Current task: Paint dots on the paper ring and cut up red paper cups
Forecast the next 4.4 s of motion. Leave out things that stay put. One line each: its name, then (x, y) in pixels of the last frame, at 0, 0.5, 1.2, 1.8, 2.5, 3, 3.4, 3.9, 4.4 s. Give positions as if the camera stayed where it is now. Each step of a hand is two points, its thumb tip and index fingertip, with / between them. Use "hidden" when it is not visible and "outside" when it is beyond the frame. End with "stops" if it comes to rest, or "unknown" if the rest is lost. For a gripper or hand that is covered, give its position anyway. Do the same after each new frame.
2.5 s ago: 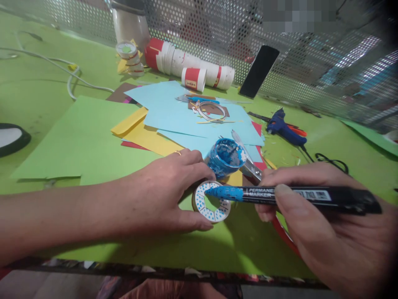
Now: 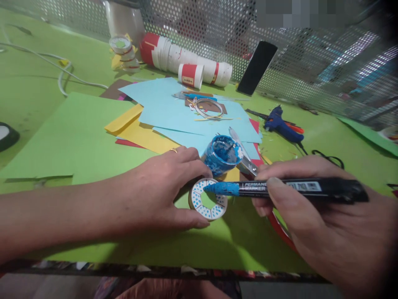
round paper cup piece with dotted ring and green center: (208, 199) (208, 199) (207, 199) (203, 197) (205, 197) (201, 197) (202, 199) (201, 197) (203, 177)
black marker with blue painted tip: (286, 189) (280, 180) (314, 184) (311, 172) (290, 144) (271, 135) (249, 135) (238, 142) (283, 71)
left hand: (206, 214)/(210, 184) (207, 215)/(211, 183) (206, 214)/(211, 184) (205, 217)/(198, 185) (204, 214)/(209, 184) (199, 216)/(201, 189) (198, 220)/(204, 189) (198, 216)/(204, 189) (203, 208)/(209, 163)
right hand: (263, 180)/(259, 188) (247, 172)/(259, 182) (297, 170)/(307, 177) (337, 155)/(318, 158) (366, 111)/(333, 140) (347, 87)/(308, 127) (268, 104)/(267, 133) (254, 135)/(251, 117) (279, 129)/(278, 108)

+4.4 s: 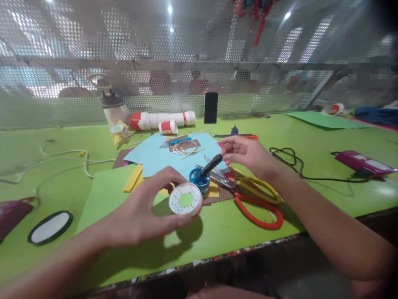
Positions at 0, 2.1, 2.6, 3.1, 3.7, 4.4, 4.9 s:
round paper cup piece with dotted ring and green center: (186, 200) (191, 180) (191, 174) (188, 172) (190, 174) (201, 180) (195, 180)
small blue paint jar: (199, 181) (212, 127) stops
left hand: (189, 215)/(188, 191) (196, 187)/(194, 174) (196, 178)/(193, 165) (195, 180)/(191, 164) (194, 179)/(191, 170) (206, 188)/(194, 160) (204, 192)/(189, 149)
right hand: (223, 157)/(220, 145) (214, 118)/(216, 116) (212, 141)/(211, 137) (207, 172)/(197, 155) (211, 188)/(198, 159) (205, 189)/(191, 162) (207, 182)/(200, 154)

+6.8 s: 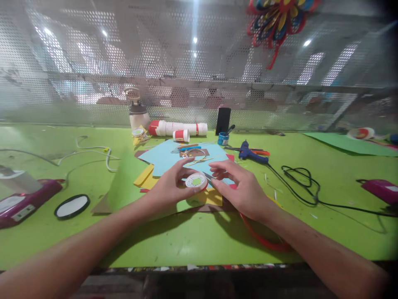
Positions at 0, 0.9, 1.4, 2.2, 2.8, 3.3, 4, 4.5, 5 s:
round paper cup piece with dotted ring and green center: (197, 182) (201, 184) (204, 184) (205, 190) (205, 190) (204, 188) (203, 195) stops
left hand: (204, 188)/(196, 160) (206, 198)/(203, 160) (206, 196)/(205, 160) (209, 203)/(211, 165) (208, 204)/(213, 169) (208, 200)/(205, 164) (203, 204)/(208, 169) (206, 205)/(207, 169) (204, 207)/(209, 171)
right hand: (213, 180)/(208, 167) (210, 181)/(208, 169) (212, 179)/(209, 168) (205, 188)/(205, 169) (205, 192)/(203, 171) (209, 183)/(204, 172) (207, 198)/(201, 180) (209, 194)/(202, 181) (207, 200)/(201, 179)

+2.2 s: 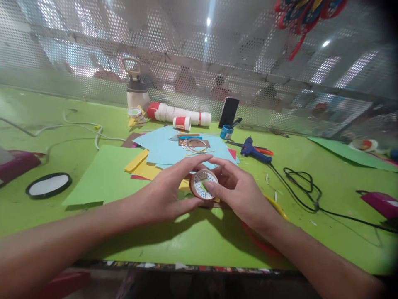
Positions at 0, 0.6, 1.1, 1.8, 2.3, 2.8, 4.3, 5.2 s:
round paper cup piece with dotted ring and green center: (204, 184) (204, 184) (203, 181) (200, 189) (200, 188) (201, 191) (207, 195) (209, 193)
left hand: (206, 199)/(215, 157) (206, 200)/(216, 162) (205, 196)/(207, 156) (199, 199)/(209, 161) (203, 200)/(209, 161) (200, 202)/(210, 164) (203, 210)/(216, 165) (202, 208)/(215, 162)
right hand: (204, 182)/(205, 161) (204, 187)/(203, 163) (209, 177)/(204, 164) (205, 193)/(200, 173) (208, 188)/(201, 174) (204, 194)/(200, 172) (204, 194)/(197, 176) (214, 183)/(206, 172)

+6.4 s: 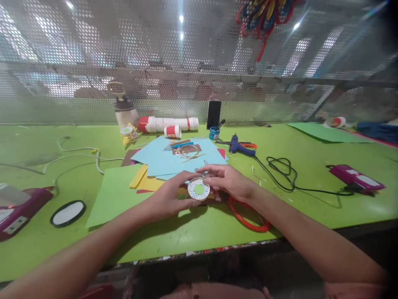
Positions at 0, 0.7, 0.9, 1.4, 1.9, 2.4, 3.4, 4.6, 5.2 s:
round paper cup piece with dotted ring and green center: (199, 189) (199, 187) (199, 186) (198, 177) (198, 174) (196, 178) (195, 187) (196, 189) (197, 191)
left hand: (201, 202)/(204, 179) (202, 199)/(203, 178) (203, 198)/(202, 177) (198, 188)/(197, 169) (197, 181)/(199, 169) (194, 179)/(197, 173) (200, 188)/(196, 171) (201, 189)/(200, 177) (201, 189)/(200, 178)
right hand: (202, 182)/(197, 174) (203, 178)/(199, 171) (203, 178)/(198, 171) (204, 178)/(199, 170) (197, 185)/(195, 180) (203, 176)/(201, 178) (202, 187)/(198, 170) (198, 189)/(195, 175) (197, 192)/(193, 174)

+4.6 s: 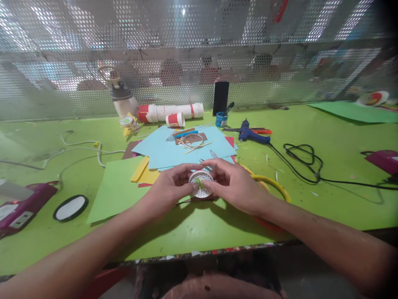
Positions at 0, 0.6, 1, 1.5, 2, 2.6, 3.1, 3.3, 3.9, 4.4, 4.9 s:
round paper cup piece with dotted ring and green center: (201, 184) (202, 186) (202, 187) (201, 186) (192, 177) (188, 169) (187, 169) (186, 168) (190, 173) stops
dark blue hot glue gun: (251, 134) (251, 134) (251, 134) (251, 134) (251, 134) (255, 123) (259, 113) (238, 128) (216, 166) stops
left hand: (206, 184)/(205, 169) (206, 184)/(205, 171) (205, 182)/(206, 174) (205, 180)/(204, 172) (194, 169)/(193, 163) (189, 163)/(189, 157) (188, 164)/(188, 158) (188, 163)/(187, 158) (192, 169)/(192, 164) stops
right hand: (203, 183)/(199, 167) (202, 186)/(198, 166) (201, 188)/(196, 167) (205, 185)/(200, 163) (258, 122)/(259, 118) unknown

